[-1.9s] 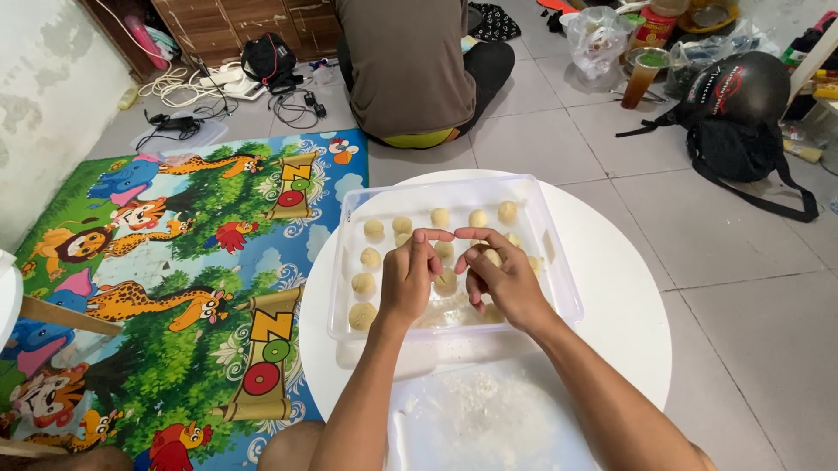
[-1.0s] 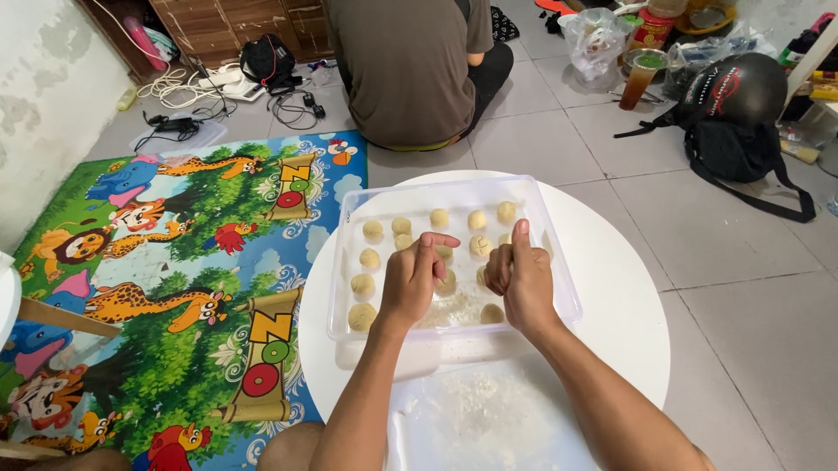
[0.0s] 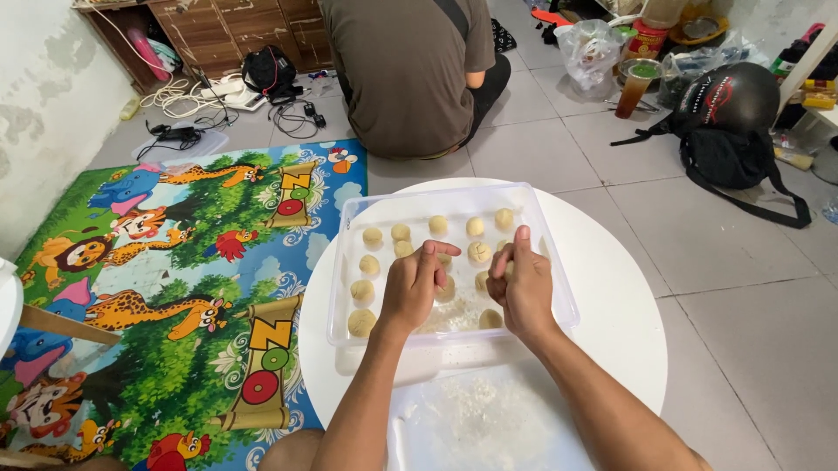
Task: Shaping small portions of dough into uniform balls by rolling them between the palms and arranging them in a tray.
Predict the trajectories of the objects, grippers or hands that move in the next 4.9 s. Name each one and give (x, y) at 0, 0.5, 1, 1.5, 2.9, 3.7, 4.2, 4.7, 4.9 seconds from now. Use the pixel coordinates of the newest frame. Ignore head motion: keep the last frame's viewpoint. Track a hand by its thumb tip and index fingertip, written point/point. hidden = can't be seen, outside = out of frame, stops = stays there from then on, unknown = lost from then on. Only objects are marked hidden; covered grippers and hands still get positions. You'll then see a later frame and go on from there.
pale dough ball: hidden (495, 267) (474, 270) hidden (413, 256) (408, 244) (416, 250) (462, 253) (477, 254)
left hand: (425, 244)/(459, 257) (426, 245)/(459, 261) (489, 292)/(484, 245) (432, 242)/(438, 257) (427, 239)/(438, 242) (414, 235)/(427, 232) (410, 234)/(421, 212) (419, 249)/(460, 224) (402, 237)/(427, 216)
right hand: (527, 228)/(498, 273) (484, 245)/(475, 253) (517, 228)/(462, 231) (500, 235)/(475, 229) (472, 255)/(458, 264) (473, 254)/(457, 264) (475, 255)/(460, 264) (496, 267)/(505, 288) (553, 230)/(527, 286)

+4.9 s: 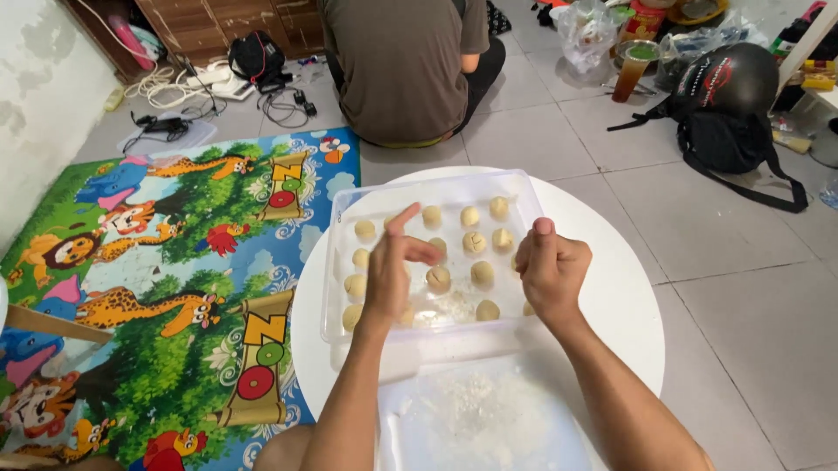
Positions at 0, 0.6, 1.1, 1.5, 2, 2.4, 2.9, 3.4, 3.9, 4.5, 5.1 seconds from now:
pale dough ball: (470, 244) (523, 246) (544, 245) (520, 245) (492, 244) (507, 248) (527, 254) hidden hidden hidden hidden
left hand: (393, 228)/(419, 206) (340, 228)/(384, 208) (355, 227)/(405, 220) (370, 226)/(422, 230) (401, 241)/(440, 251) (412, 248)/(446, 264) (378, 236)/(425, 248) (384, 239)/(426, 253) (380, 230)/(431, 208) (352, 236)/(415, 210) (388, 244)/(431, 209)
right hand: (547, 217)/(522, 276) (546, 201)/(511, 229) (600, 203)/(533, 242) (496, 227)/(498, 257) (502, 221)/(481, 220) (546, 210)/(517, 275) (576, 225)/(508, 268) (528, 200)/(507, 263) (454, 239)/(429, 224) (454, 235)/(445, 203) (430, 310)/(397, 215)

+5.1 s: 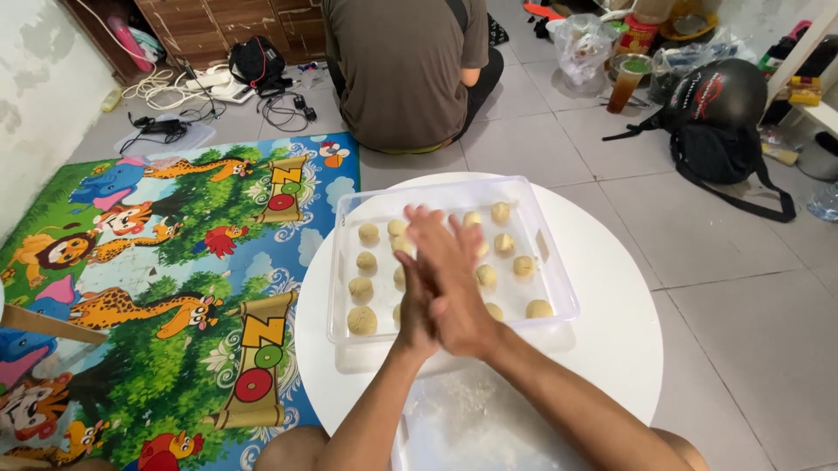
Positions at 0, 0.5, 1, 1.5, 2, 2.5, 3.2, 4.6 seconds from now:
pale dough ball: hidden hidden hidden (429, 266) (446, 312) (450, 318) stops
large pale dough ball: (361, 321) (361, 321) (361, 321) (361, 321) (361, 321) (361, 321) (361, 321) (415, 261)
left hand: (396, 247)/(437, 214) (380, 267)/(442, 206) (373, 235)/(397, 283) (359, 244)/(398, 209) (335, 255)/(356, 221) (338, 252)/(368, 227) (260, 283)/(301, 250) (422, 277)/(407, 244)
right hand: (440, 312)/(407, 219) (429, 316)/(390, 225) (470, 195)/(448, 199) (426, 279)/(413, 250) (452, 324)/(439, 309) (480, 261)/(473, 240) (481, 209)/(474, 210) (470, 257)/(467, 227)

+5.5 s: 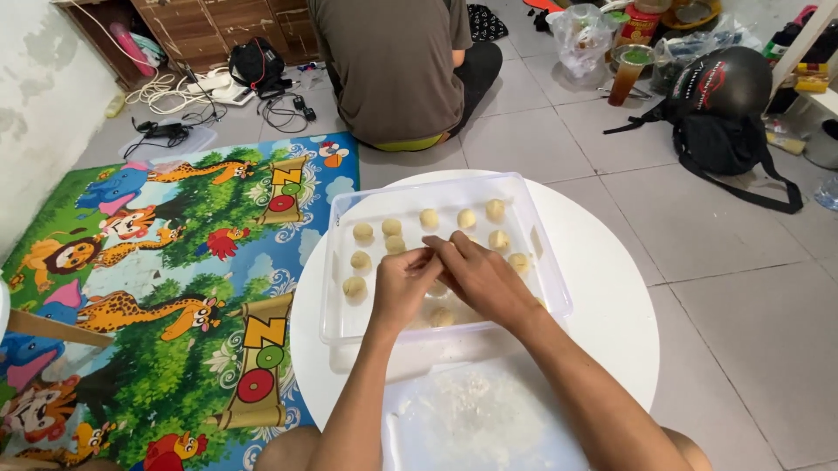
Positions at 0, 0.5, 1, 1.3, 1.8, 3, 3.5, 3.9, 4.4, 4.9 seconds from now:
large pale dough ball: (454, 256) (481, 254) (478, 243) (477, 236) (483, 249) (494, 254) (469, 258) (449, 262) (401, 256) (406, 263)
left hand: (446, 259)/(448, 259) (417, 246)/(427, 234) (424, 248)/(434, 235) (424, 247)/(430, 232) (429, 248)/(440, 244) (432, 254)/(444, 249) (434, 256)/(445, 254) (463, 289)/(436, 227) (428, 255)/(407, 229) (431, 248)/(434, 239)
right hand: (437, 269)/(432, 243) (449, 253)/(473, 267) (468, 229)/(477, 282) (461, 238)/(472, 211) (475, 246)/(473, 258) (514, 204)/(483, 265) (513, 206)/(498, 267) (484, 216)/(442, 227) (480, 221)/(453, 224) (443, 252)/(436, 263)

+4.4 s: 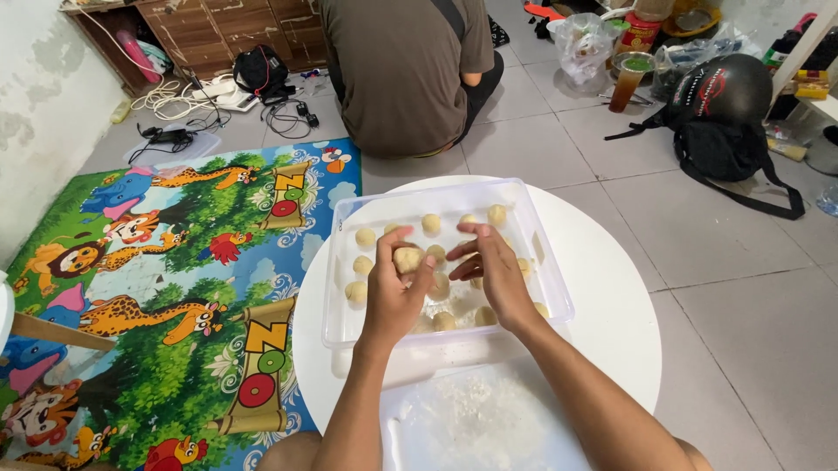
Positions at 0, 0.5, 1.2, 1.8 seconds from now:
large pale dough ball: (407, 259) (413, 266) (398, 255) (393, 249)
left hand: (434, 259)/(413, 233) (436, 252)/(440, 243) (406, 245)/(402, 220) (411, 248)/(411, 240)
right hand: (486, 225)/(459, 228) (448, 256)/(442, 267) stops

